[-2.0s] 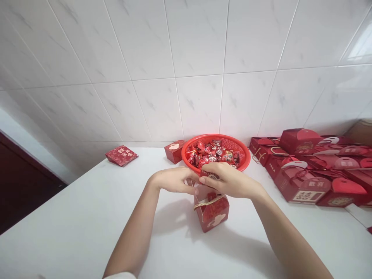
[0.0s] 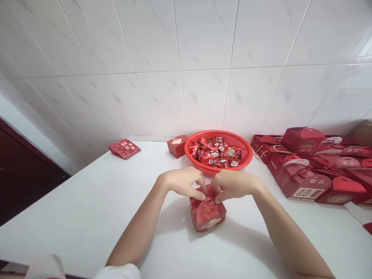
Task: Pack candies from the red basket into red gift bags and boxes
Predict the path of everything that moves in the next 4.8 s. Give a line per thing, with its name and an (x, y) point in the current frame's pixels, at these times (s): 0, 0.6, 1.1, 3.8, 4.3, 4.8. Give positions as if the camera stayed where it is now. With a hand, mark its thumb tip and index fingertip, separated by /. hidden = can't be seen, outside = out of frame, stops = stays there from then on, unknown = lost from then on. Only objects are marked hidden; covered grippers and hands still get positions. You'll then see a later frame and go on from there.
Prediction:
red gift box with gold rope handle: (208, 209) (215, 209) (251, 216) hidden hidden hidden
small hexagonal red box with gold emblem: hidden hidden hidden outside outside (137, 207)
left hand: (205, 199)/(204, 199) (212, 201)/(211, 196) (250, 214)/(252, 213) unknown
right hand: (219, 202)/(223, 200) (231, 208)/(231, 199) (239, 219)/(243, 196) unknown

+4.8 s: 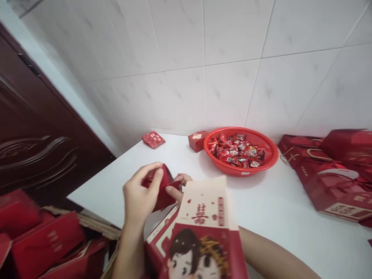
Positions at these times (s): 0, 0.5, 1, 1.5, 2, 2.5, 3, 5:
cartoon couple gift bag: (203, 236) (255, 231) (260, 246) (216, 199) (223, 186) stops
red gift box with cream label and red cord: (162, 240) (185, 196) (189, 167) (187, 163) stops
small hexagonal red box with gold emblem: (163, 188) (185, 147) stops
left hand: (162, 169)/(162, 165) (193, 191)/(195, 175) (200, 176)/(201, 165) (254, 221)/(253, 186) (222, 167)/(221, 162) (230, 146)/(234, 146) (232, 156)/(237, 152) (226, 155)/(229, 154)
right hand: (166, 189)/(172, 186) (233, 175)/(231, 184) (256, 204)/(259, 206) (236, 173)/(240, 174) (231, 176)/(232, 168) (250, 141)/(251, 141) (245, 144)/(247, 141) (244, 141)/(248, 140)

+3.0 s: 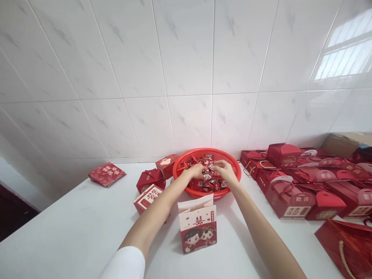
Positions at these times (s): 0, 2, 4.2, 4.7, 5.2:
handful of red wrapped candies: (214, 167) (219, 165) (224, 163) (224, 163) (217, 164)
left hand: (204, 181)/(208, 176) (199, 181)/(201, 179) (209, 182)/(210, 180) (218, 172)/(216, 171) (207, 165)/(208, 162)
right hand: (213, 167)/(214, 165) (211, 166)/(215, 164) (219, 160)/(223, 159) (219, 160)/(222, 159) (214, 161)/(217, 160)

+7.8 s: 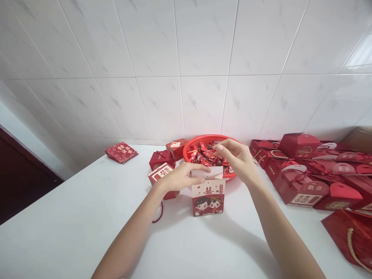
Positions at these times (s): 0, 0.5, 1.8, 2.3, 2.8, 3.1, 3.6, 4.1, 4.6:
red gift box with cream label and red cord: (163, 179) (163, 179) (163, 179) (167, 183) (168, 181) (194, 202) (202, 210) (196, 204) (195, 204)
left hand: (206, 181)/(211, 171) (205, 178)/(207, 182) (181, 155)/(179, 153) (173, 170)/(171, 161) (168, 172)/(176, 168) (190, 175)/(196, 184) (202, 192)/(213, 179) (182, 195)/(190, 184) (193, 176)/(199, 173)
right hand: (215, 146)/(215, 152) (216, 175)/(217, 176) unknown

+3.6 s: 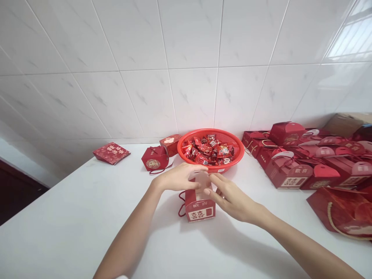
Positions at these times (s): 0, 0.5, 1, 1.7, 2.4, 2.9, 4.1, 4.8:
red gift box with cream label and red cord: (199, 201) (194, 197) stops
left hand: (198, 184)/(208, 172) (179, 189)/(186, 179) (188, 170)/(194, 167) (212, 161)/(215, 158) (212, 147)/(216, 146) (212, 156)/(218, 154) (222, 139)/(221, 138) (204, 151)/(206, 149)
right hand: (206, 189)/(208, 193) (214, 196)/(217, 194) unknown

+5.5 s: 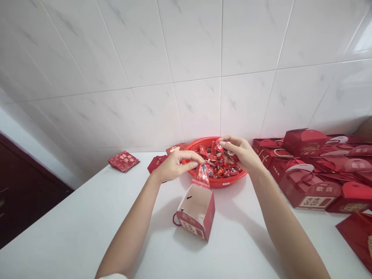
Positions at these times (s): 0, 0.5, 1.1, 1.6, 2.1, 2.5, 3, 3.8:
red gift box with cream label and red cord: (196, 212) (203, 210) (207, 207) (207, 209) (208, 211) (207, 211) (208, 206) (207, 206)
handful of red wrapped candies: (219, 147) (197, 177) (201, 179) hidden hidden hidden hidden hidden
red wrapped candy: (202, 175) (201, 210) hidden hidden hidden hidden hidden hidden
left hand: (199, 163)/(203, 165) (187, 190)/(190, 185) (191, 187)/(190, 185) (201, 206)/(198, 198) unknown
right hand: (220, 143)/(220, 145) (196, 174)/(197, 176) (200, 176)/(205, 180) (210, 199)/(214, 198) (207, 210)/(200, 191) (201, 212)/(192, 193) (213, 195)/(216, 194) (207, 215)/(210, 197)

